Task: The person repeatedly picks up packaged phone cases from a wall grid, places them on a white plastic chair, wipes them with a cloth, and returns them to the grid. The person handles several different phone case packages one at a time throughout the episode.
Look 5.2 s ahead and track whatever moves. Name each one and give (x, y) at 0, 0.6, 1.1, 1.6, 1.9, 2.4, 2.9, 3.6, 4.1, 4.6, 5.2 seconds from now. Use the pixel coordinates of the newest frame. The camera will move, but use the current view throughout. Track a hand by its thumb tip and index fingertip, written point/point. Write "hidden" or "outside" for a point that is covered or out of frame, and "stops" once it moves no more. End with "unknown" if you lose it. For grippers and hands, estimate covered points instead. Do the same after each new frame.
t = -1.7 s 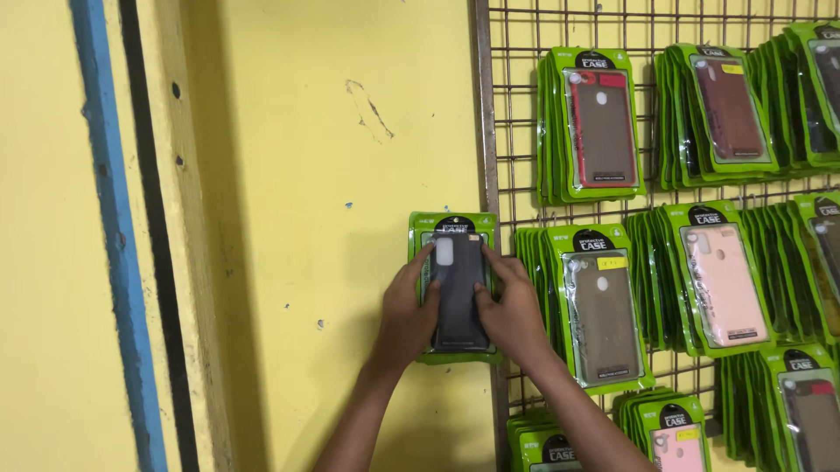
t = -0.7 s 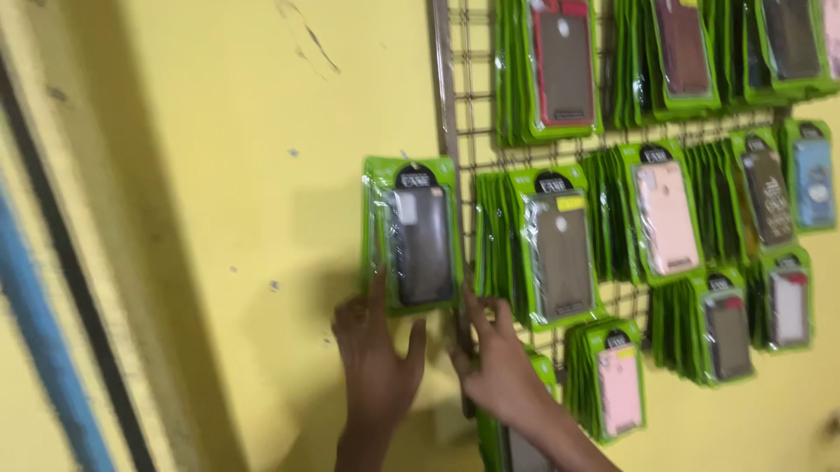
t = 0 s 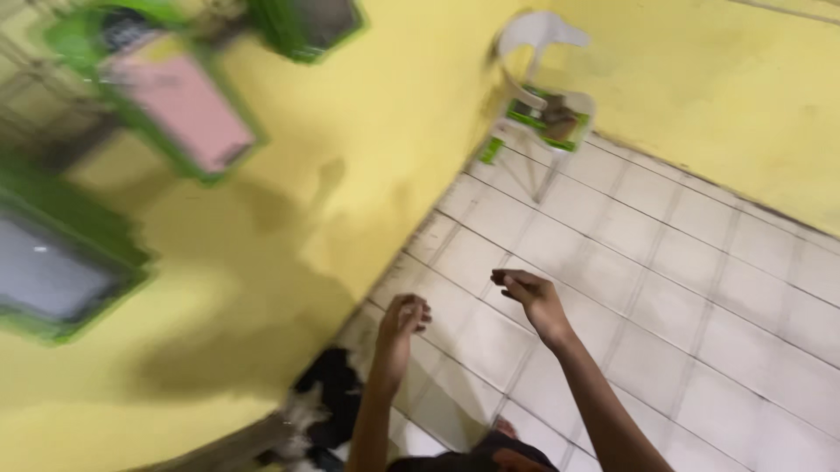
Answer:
black phone case in green package with blue sticker: (526, 108) (526, 108) (526, 108) (526, 108) (526, 108) (515, 96) (540, 99) (575, 50) (574, 36) (578, 16) (577, 24)
gray-brown wiping cloth: (558, 115) (558, 115) (558, 115) (558, 115) (558, 115) (547, 103) (551, 92) (594, 9) outside outside outside
left hand: (416, 310)/(421, 308) (578, 204)/(580, 207) (586, 104)/(588, 106) (559, 85)/(554, 85) (540, 92)/(527, 84) (534, 90)/(515, 72) (549, 81)/(531, 82) (580, 29)/(585, 20) outside/(563, 7) outside outside
right hand: (509, 280)/(499, 276) (669, 210)/(651, 210) (705, 106)/(691, 111) (587, 75)/(582, 74) (560, 96)/(562, 74) (554, 102)/(554, 82) (558, 81)/(553, 75) (606, 10)/outside outside outside outside

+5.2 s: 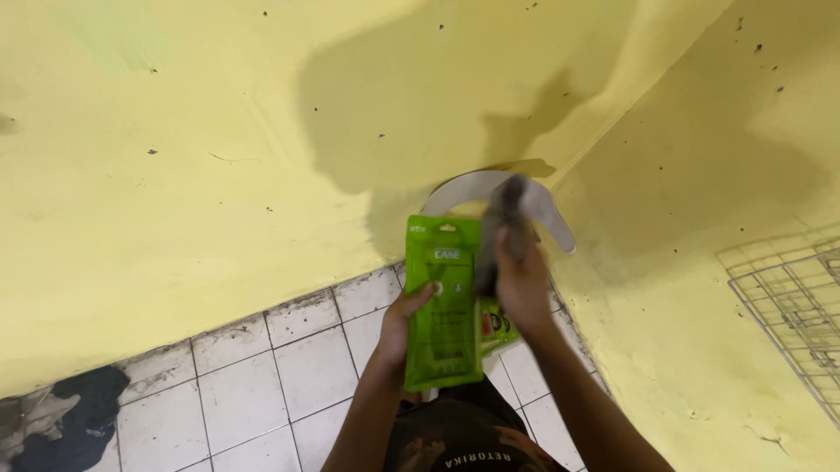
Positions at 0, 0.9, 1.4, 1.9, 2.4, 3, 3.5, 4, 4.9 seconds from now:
black phone case in green package with blue sticker: (442, 304) (416, 273) (474, 321) (493, 329) (479, 353) outside outside outside hidden
gray-brown wiping cloth: (503, 229) (442, 340) (500, 315) (476, 304) stops
left hand: (426, 284)/(447, 272) (381, 245)/(414, 232) (453, 308)/(463, 311) (473, 327)/(481, 332) (507, 367)/(456, 352) outside outside outside unknown
right hand: (498, 227)/(509, 190) (449, 361)/(438, 317) (503, 295)/(504, 287) (492, 299)/(495, 281) (476, 336)/(465, 349) outside outside outside unknown

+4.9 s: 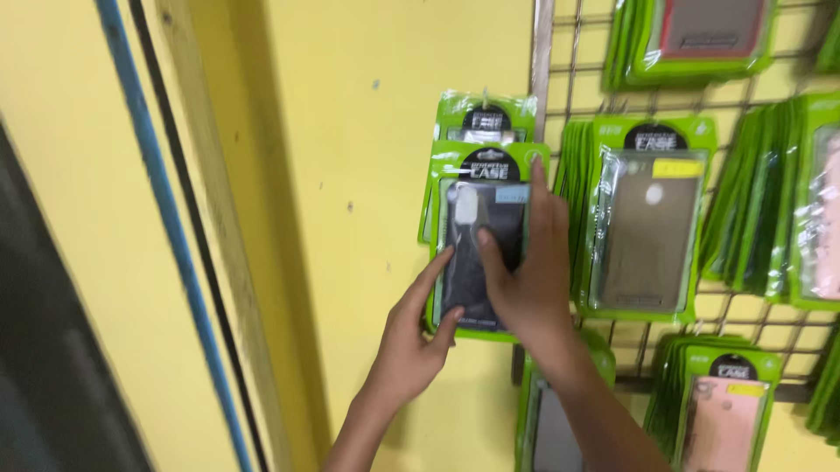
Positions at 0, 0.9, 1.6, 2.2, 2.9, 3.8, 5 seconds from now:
black phone case in green package with blue sticker: (483, 244) (555, 151) (490, 179) hidden hidden hidden hidden
left hand: (457, 314)/(446, 252) (456, 213)/(449, 152) outside outside outside outside outside
right hand: (484, 234)/(535, 167) (473, 133)/(509, 56) outside outside unknown

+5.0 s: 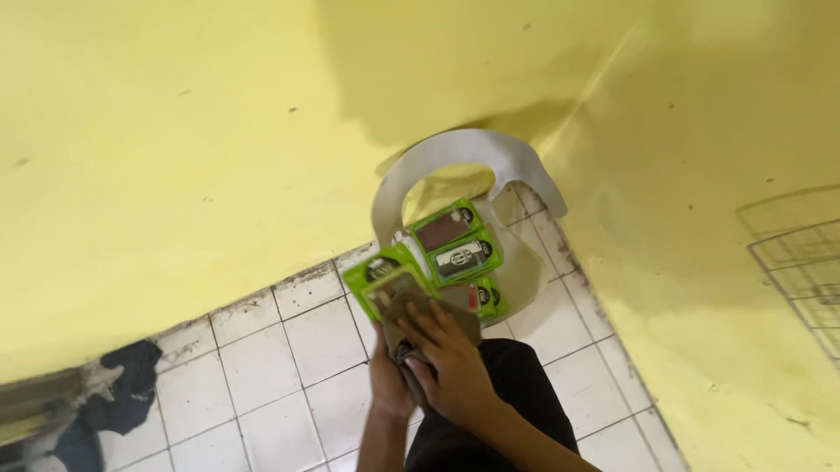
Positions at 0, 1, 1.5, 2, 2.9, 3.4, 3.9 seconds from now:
maroon phone case in green package: (391, 295) (312, 373) (272, 344) (408, 345) (462, 349) (445, 396) outside
gray-brown wiping cloth: (428, 330) (207, 324) outside (447, 359) (455, 281) (443, 286) (443, 286)
left hand: (382, 324)/(411, 304) (217, 405)/(261, 343) (176, 396)/(198, 338) (380, 349)/(393, 334) (451, 346)/(449, 344) (421, 414)/(416, 400) outside
right hand: (410, 360)/(402, 318) (163, 409)/(163, 328) outside (443, 344)/(440, 332) (468, 307)/(469, 287) (438, 377)/(442, 381) outside

